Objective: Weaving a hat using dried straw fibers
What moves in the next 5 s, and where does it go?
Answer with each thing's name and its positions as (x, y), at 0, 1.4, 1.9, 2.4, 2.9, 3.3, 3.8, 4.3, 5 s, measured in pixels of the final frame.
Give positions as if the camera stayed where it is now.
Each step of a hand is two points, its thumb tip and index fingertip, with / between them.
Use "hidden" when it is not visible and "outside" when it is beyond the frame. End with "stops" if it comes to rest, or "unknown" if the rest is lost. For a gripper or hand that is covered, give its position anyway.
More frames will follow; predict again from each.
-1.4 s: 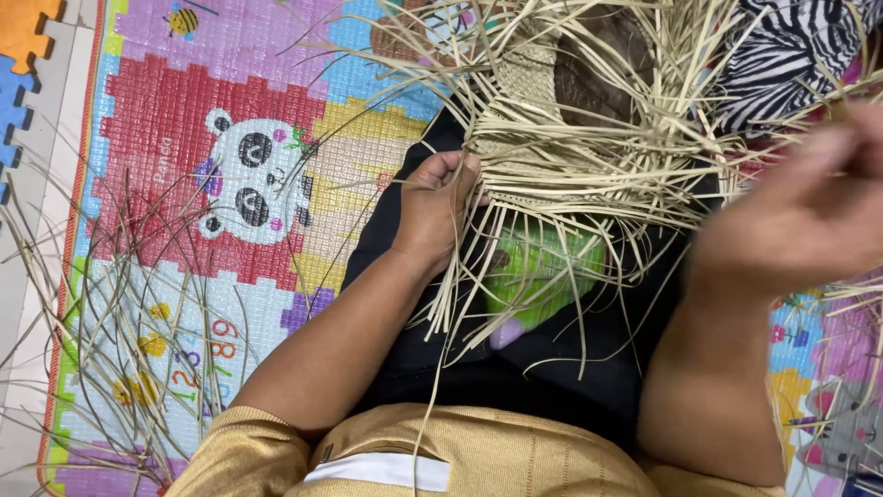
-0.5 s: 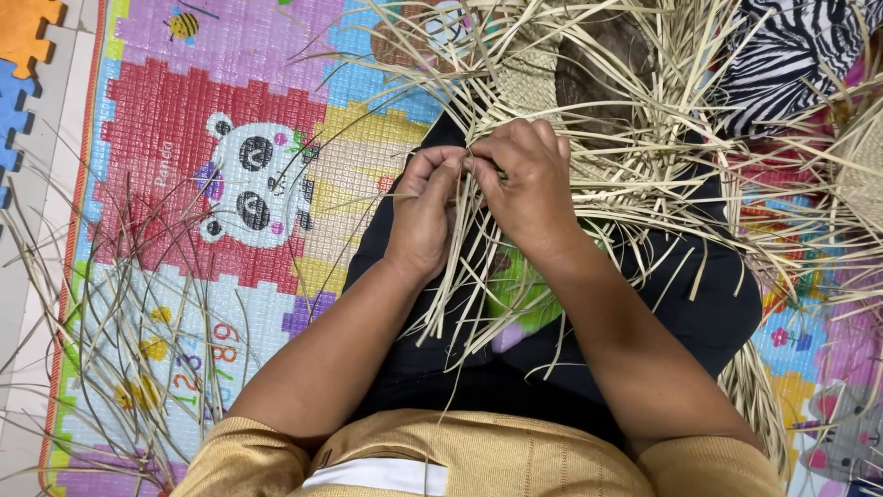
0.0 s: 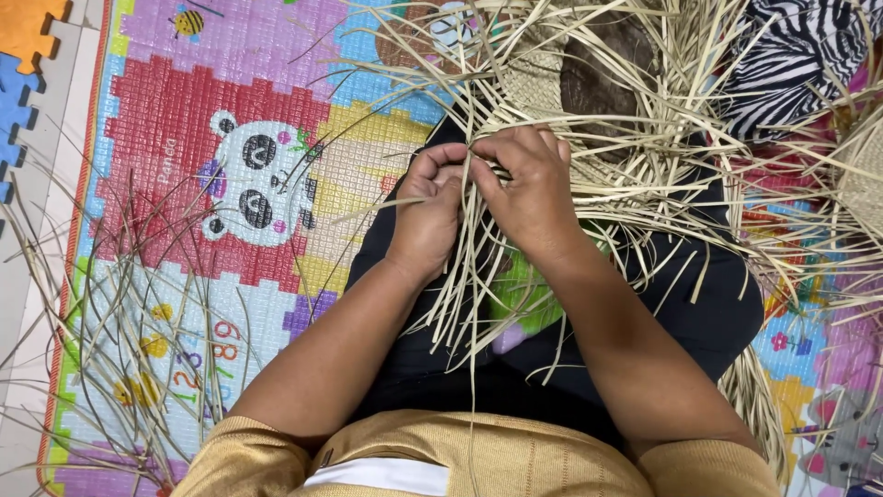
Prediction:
left hand: (462, 173)/(462, 152) (468, 163)/(479, 151) (478, 163)/(476, 158) (474, 163)/(478, 161) (467, 157)/(473, 155) (474, 156)/(478, 155) (474, 160)/(480, 157) (469, 157)/(476, 155) (471, 161)/(472, 161)
right hand: (473, 163)/(475, 152) (492, 160)/(488, 142) (488, 145)/(495, 129) (502, 164)/(504, 166) (504, 175)/(508, 180) (507, 174)/(508, 181) (485, 150)/(479, 142) (497, 153)/(502, 154) (502, 166)/(507, 174)

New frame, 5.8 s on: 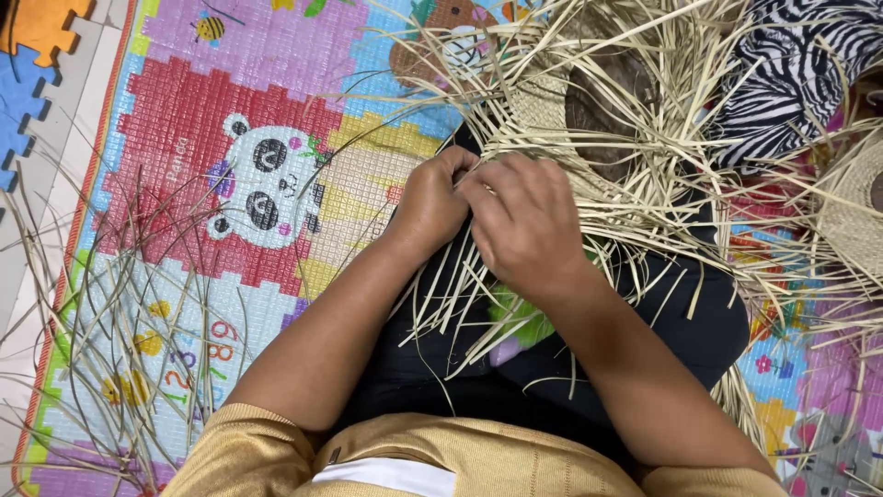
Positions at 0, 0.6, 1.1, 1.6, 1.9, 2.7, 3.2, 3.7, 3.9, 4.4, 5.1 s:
partly woven straw hat: (596, 119) (597, 120) (597, 122) (591, 122) (600, 126) (598, 114) (593, 113) (600, 109) (601, 114) (606, 99) (594, 109)
left hand: (474, 176)/(481, 167) (477, 179)/(481, 175) (477, 172)/(481, 169) (423, 172)/(427, 150) (443, 193)/(446, 183) (478, 161)/(466, 185) (498, 155)/(477, 165) (518, 119)/(523, 135) (512, 128)/(514, 127) (517, 117)/(516, 119) (521, 122)/(513, 114)
right hand: (480, 199)/(482, 192) (571, 204)/(567, 200) (493, 186)/(504, 158) (504, 186)/(516, 183) (508, 190)/(517, 185) (604, 203)/(605, 204) (526, 153)/(536, 143) (535, 150)/(538, 144) (532, 159)/(536, 153) (561, 83)/(548, 56) (534, 115)/(524, 104)

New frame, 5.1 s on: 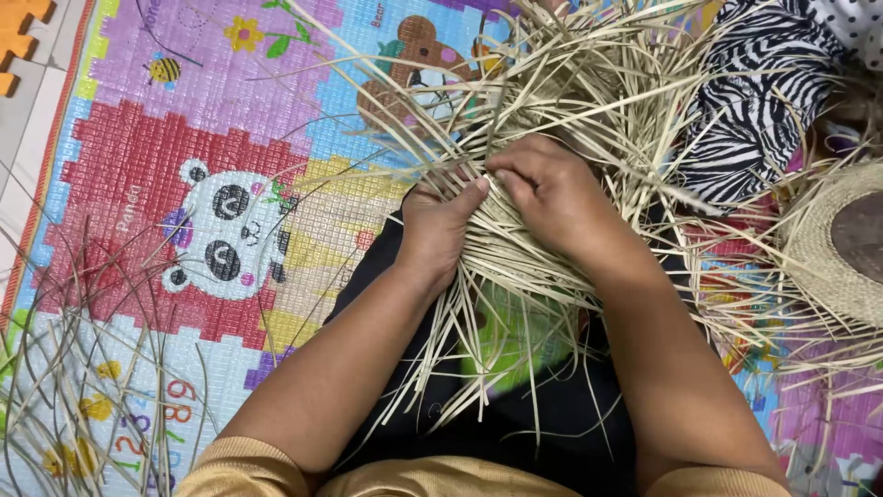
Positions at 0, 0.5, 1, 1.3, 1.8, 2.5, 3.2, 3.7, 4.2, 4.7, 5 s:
left hand: (486, 177)/(478, 168) (491, 185)/(475, 186) (481, 160)/(477, 164) (483, 173)/(471, 165) (472, 184)/(465, 175) (472, 176)/(466, 169) (477, 173)/(471, 174) (479, 165)/(475, 161) (475, 177)/(475, 174) (478, 175)/(478, 172) (476, 182)/(471, 185)
right hand: (498, 176)/(487, 165) (484, 182)/(486, 175) (391, 328)/(400, 320) (382, 335)/(387, 328) (491, 205)/(477, 195) (471, 174)/(459, 165) (498, 192)/(477, 185) (490, 165)/(480, 142) (477, 166)/(464, 155) (491, 187)/(486, 180) (485, 162)/(475, 158)

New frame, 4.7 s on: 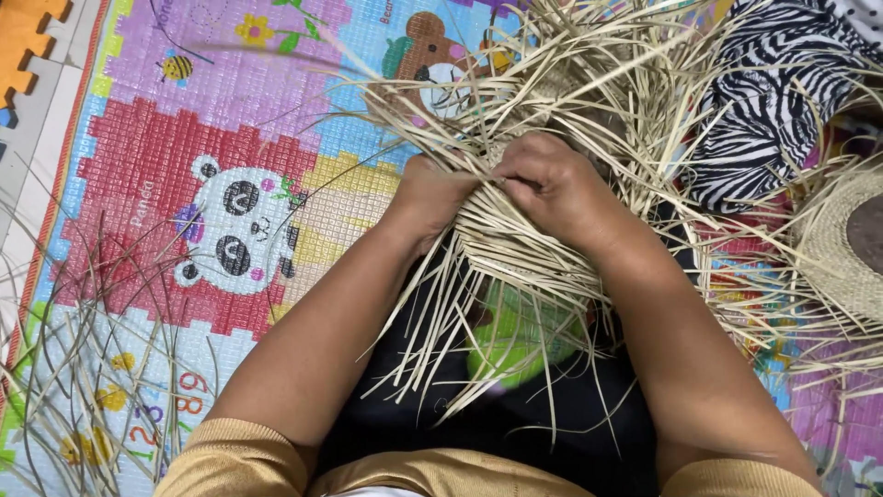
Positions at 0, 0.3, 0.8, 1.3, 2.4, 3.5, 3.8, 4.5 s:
left hand: (488, 170)/(487, 167) (485, 177)/(480, 180) (488, 166)/(486, 167) (494, 167)/(487, 169) (454, 168)/(443, 181) (471, 190)/(473, 182) (471, 191)/(474, 191) (470, 188)/(474, 191)
right hand: (500, 182)/(496, 175) (494, 157)/(484, 152) (489, 156)/(487, 144) (498, 198)/(486, 168) (535, 247)/(515, 239) (544, 188)/(522, 179) (494, 197)/(499, 187) (484, 187)/(471, 187)

